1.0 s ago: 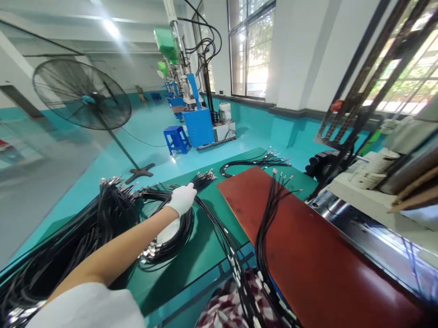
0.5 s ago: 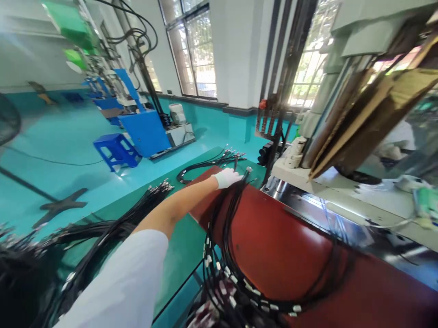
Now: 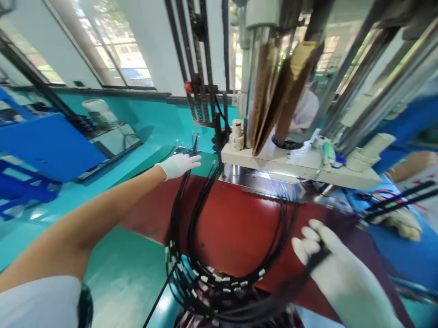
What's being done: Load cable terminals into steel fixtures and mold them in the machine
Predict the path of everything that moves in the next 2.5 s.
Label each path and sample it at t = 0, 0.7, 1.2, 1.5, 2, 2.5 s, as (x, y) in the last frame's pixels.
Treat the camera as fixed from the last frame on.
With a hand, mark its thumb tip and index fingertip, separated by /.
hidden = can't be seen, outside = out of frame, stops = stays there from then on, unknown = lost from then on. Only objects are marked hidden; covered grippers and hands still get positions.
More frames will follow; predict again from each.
bundle of black cables with metal terminals: (216, 312) (243, 303) (236, 299) (235, 297) (290, 260) (278, 283)
long steel fixture bar: (264, 195) (270, 198) (274, 199) (246, 201) (266, 206) (267, 207)
left hand: (187, 164)/(196, 166) (313, 202)/(321, 210) (267, 199)/(263, 197) (242, 205)/(237, 203) (274, 191)/(270, 213) (275, 198)/(269, 214)
right hand: (301, 234)/(298, 228) (287, 230)/(278, 228) (291, 216)/(285, 221) (287, 221)/(287, 231) (273, 220)/(270, 232) (262, 228)/(265, 239)

